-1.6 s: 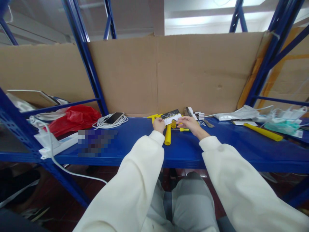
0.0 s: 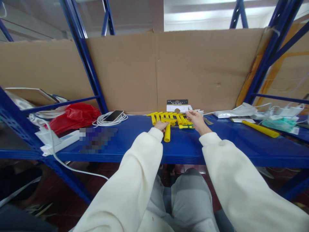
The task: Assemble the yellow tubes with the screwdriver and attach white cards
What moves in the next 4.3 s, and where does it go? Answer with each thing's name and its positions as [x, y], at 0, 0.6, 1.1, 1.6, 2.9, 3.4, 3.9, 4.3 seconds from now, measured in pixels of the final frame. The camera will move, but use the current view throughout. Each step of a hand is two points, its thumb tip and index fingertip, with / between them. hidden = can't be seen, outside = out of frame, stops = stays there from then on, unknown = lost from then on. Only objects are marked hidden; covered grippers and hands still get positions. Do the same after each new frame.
black and white card sleeve: [177, 106] [177, 107] [178, 109] [173, 113] [172, 113] [172, 111] [168, 113] [165, 114]
yellow T-shaped scraper handle: [168, 131] [152, 116] [151, 116] [155, 116] [180, 131] [181, 130] [177, 128] [178, 130]
left hand: [170, 123]/[167, 122] [155, 114]/[155, 114] [146, 117]/[144, 116] [160, 114]/[159, 115] unknown
right hand: [184, 111]/[186, 113] [184, 111]/[187, 113] [183, 111]/[188, 115] [180, 115]/[183, 117] [180, 116]/[182, 118] [181, 115]/[182, 116] [177, 116]/[181, 116] [171, 125]/[167, 122]

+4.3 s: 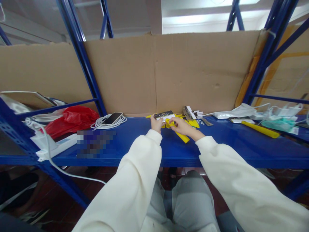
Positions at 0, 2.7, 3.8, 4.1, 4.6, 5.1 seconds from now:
black and white card sleeve: [164, 116] hidden [243, 118] stops
yellow T-shaped scraper handle: [178, 132] hidden [260, 129] stops
yellow T-shaped scraper handle: [152, 120] [152, 120] [152, 119] [153, 116] [155, 109] [163, 107]
left hand: [163, 119]/[158, 112] [167, 122]/[166, 116] [153, 122]/[149, 119] unknown

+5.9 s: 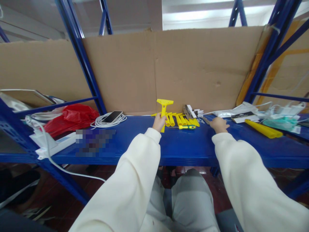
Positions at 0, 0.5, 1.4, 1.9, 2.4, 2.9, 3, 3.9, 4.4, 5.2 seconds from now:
yellow T-shaped scraper handle: [163, 113] [169, 117] [169, 121] [169, 122] [170, 121] [171, 121] [171, 121] [173, 124] stops
thin metal blade: [206, 121] [207, 121] [171, 118] [173, 118] [175, 117] [175, 117] [175, 117] [178, 116] [181, 121] [179, 120]
left hand: [166, 118]/[164, 116] [167, 123]/[168, 119] [168, 124]/[167, 122] [169, 123]/[168, 120] [169, 122]/[168, 119] [169, 123]/[169, 118] [169, 123]/[169, 116] [172, 124]/[177, 119] [175, 125]/[180, 120] [172, 123]/[176, 117]
right hand: [204, 120]/[209, 121] [206, 120]/[212, 122] [179, 117]/[179, 118] [180, 122]/[182, 124] [179, 121]/[182, 124] [180, 122]/[182, 125] [180, 122]/[182, 125] [177, 121]/[180, 123] [179, 118]/[180, 120] [192, 119]/[190, 119]

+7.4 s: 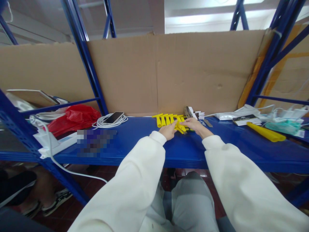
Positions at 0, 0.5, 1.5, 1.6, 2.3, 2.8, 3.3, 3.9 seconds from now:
left hand: [175, 130]/[177, 120] [175, 130]/[176, 119] [175, 128]/[179, 123] [175, 128]/[179, 123] [175, 129]/[179, 125] [175, 131]/[180, 127] stops
right hand: [177, 123]/[183, 126] [176, 124]/[181, 126] [201, 124]/[200, 123] [201, 125]/[200, 123] [202, 124]/[203, 122] [196, 121]/[195, 120] [181, 123]/[181, 125] [182, 124]/[180, 125]

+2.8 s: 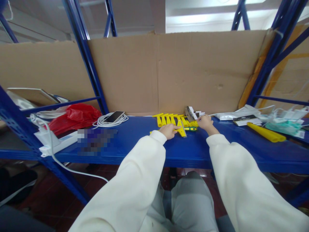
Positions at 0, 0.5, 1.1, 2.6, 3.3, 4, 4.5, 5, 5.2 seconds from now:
yellow T-shaped scraper handle: [176, 131] [176, 131] [176, 131] [175, 127] [165, 120] [166, 135] stops
small yellow clamp plate: [182, 130] [183, 131] [183, 131] [180, 126] [168, 107] [173, 124] stops
left hand: [176, 131]/[180, 127] [177, 131]/[181, 127] [177, 131]/[182, 128] [174, 127]/[176, 118] [169, 113]/[171, 114] [173, 123]/[171, 121] stops
right hand: [196, 121]/[196, 120] [182, 123]/[181, 125] [182, 123]/[181, 124] [175, 124]/[175, 122] [206, 121]/[205, 120] [205, 123]/[206, 123] [205, 124]/[203, 124] stops

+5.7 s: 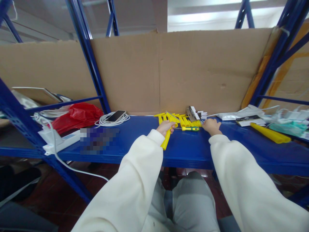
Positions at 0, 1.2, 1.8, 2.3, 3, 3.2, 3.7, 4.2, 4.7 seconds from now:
small yellow clamp plate: [175, 124] [175, 125] [175, 120] [176, 119] stops

